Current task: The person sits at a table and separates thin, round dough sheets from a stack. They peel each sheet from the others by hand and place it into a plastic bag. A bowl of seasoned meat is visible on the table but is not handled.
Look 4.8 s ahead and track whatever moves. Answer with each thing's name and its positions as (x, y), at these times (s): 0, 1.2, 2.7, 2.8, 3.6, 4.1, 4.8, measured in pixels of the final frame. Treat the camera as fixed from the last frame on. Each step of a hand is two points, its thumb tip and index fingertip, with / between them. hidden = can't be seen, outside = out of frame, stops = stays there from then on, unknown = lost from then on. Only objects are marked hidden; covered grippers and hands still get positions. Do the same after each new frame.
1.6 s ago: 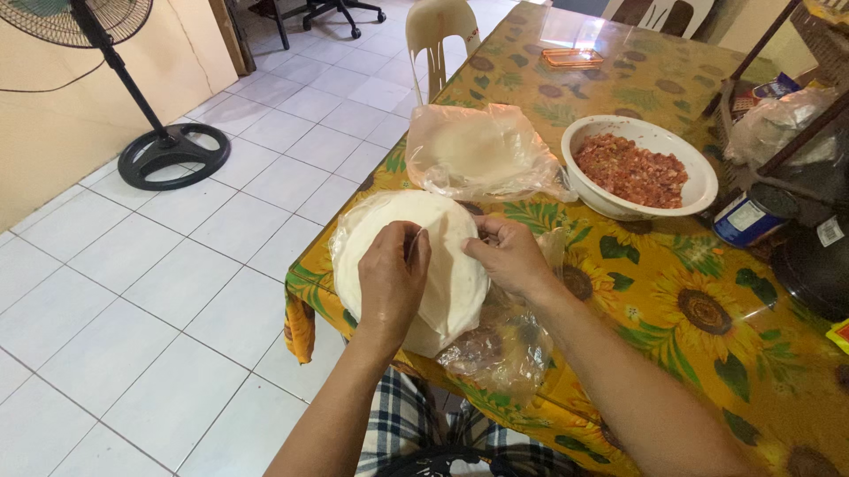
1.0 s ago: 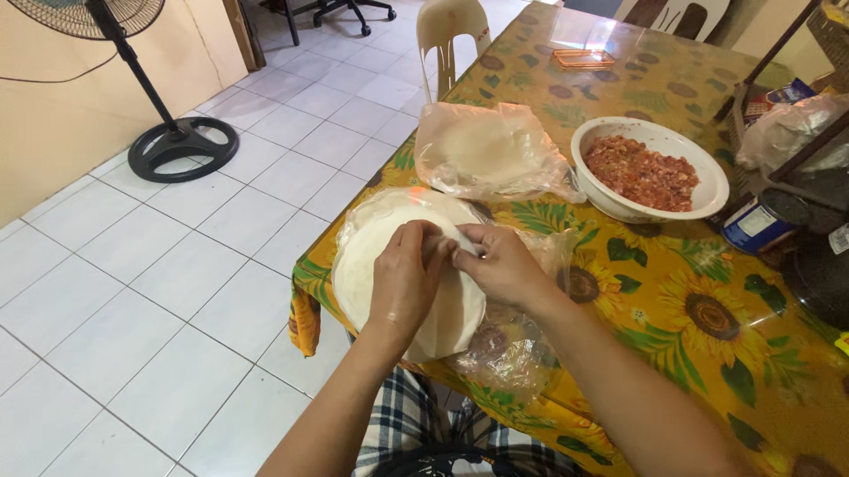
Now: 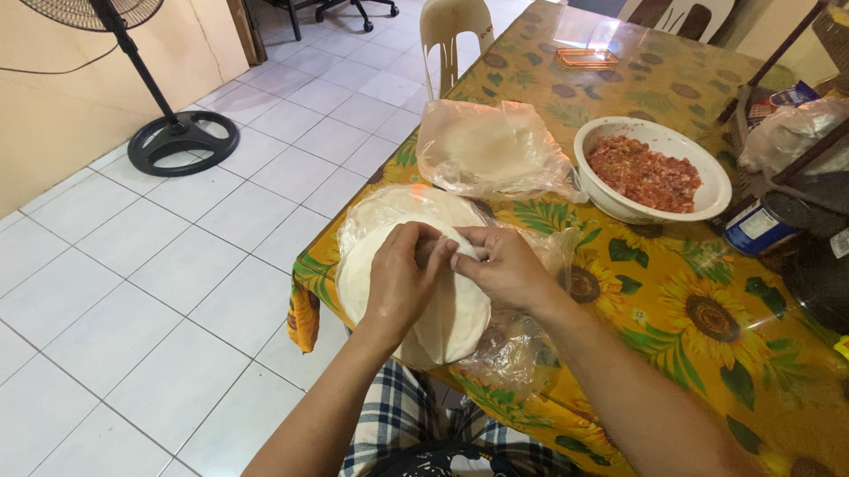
bunch of thin round dough sheets: (435, 302) (435, 245) (435, 231) (425, 235) (439, 235) (441, 221) (430, 250)
left hand: (446, 242)/(433, 240) (443, 250)/(439, 250) (420, 223)/(424, 231) (433, 227)/(432, 241) (398, 222)/(406, 238) (398, 216)/(414, 217) (422, 239)/(429, 258)
right hand: (451, 260)/(442, 242) (456, 274)/(451, 229) (455, 249)/(438, 230) (455, 239)/(436, 229) (490, 213)/(454, 215) (505, 200)/(452, 197) (449, 247)/(447, 286)

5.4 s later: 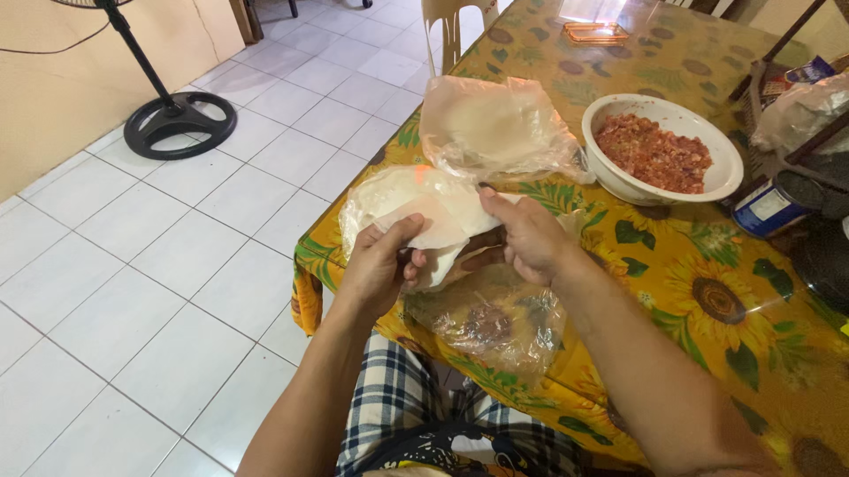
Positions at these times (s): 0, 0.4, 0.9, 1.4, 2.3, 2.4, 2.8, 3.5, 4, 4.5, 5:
bunch of thin round dough sheets: (444, 225) (451, 222) (450, 246) (430, 240) (425, 232) (426, 232) (423, 240) (422, 239) (423, 242) (425, 236) (417, 234)
left hand: (413, 218)/(423, 231) (424, 231)/(430, 250) (490, 204)/(466, 100) (425, 203)/(430, 184) (423, 177)/(441, 156) (421, 177)/(439, 158) (419, 181)/(431, 153) (400, 190)/(409, 173) (419, 190)/(425, 179) (410, 181)/(416, 166) (393, 181)/(401, 156)
right hand: (489, 189)/(462, 212) (511, 163)/(486, 177) (465, 172)/(456, 167) (471, 187)/(467, 163) (441, 199)/(459, 131) (446, 191)/(471, 128) (448, 194)/(464, 137) (452, 195)/(466, 171) (447, 212)/(454, 154) (461, 207)/(469, 171) (477, 229)/(484, 197)

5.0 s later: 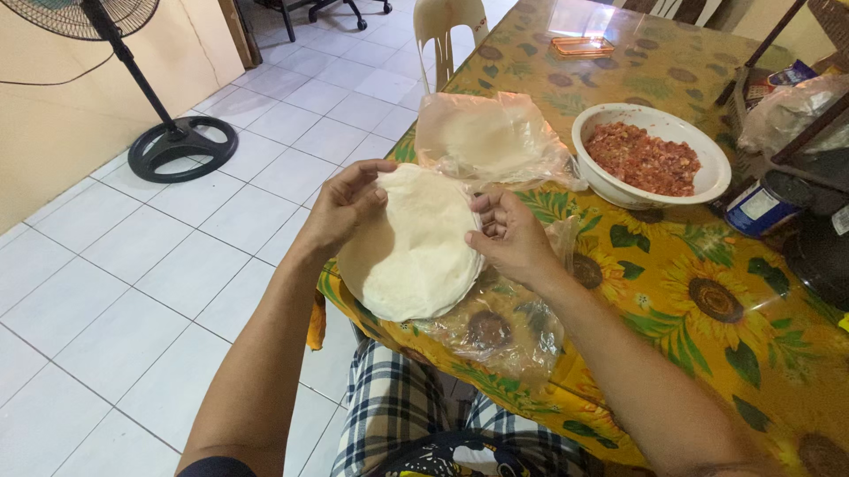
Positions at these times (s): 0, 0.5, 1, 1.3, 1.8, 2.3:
bunch of thin round dough sheets: (411, 244) (412, 245) (414, 244) (425, 251) (426, 254) (419, 247)
left hand: (385, 194)/(393, 170) (391, 194)/(396, 166) (399, 187)/(400, 174) (412, 184)/(422, 182) (415, 189)/(426, 187) (393, 187)/(400, 184)
right hand: (470, 237)/(475, 206) (448, 217)/(459, 200) (441, 201)/(458, 184) (412, 205)/(454, 185) (425, 202)/(439, 205) (449, 191)/(445, 205)

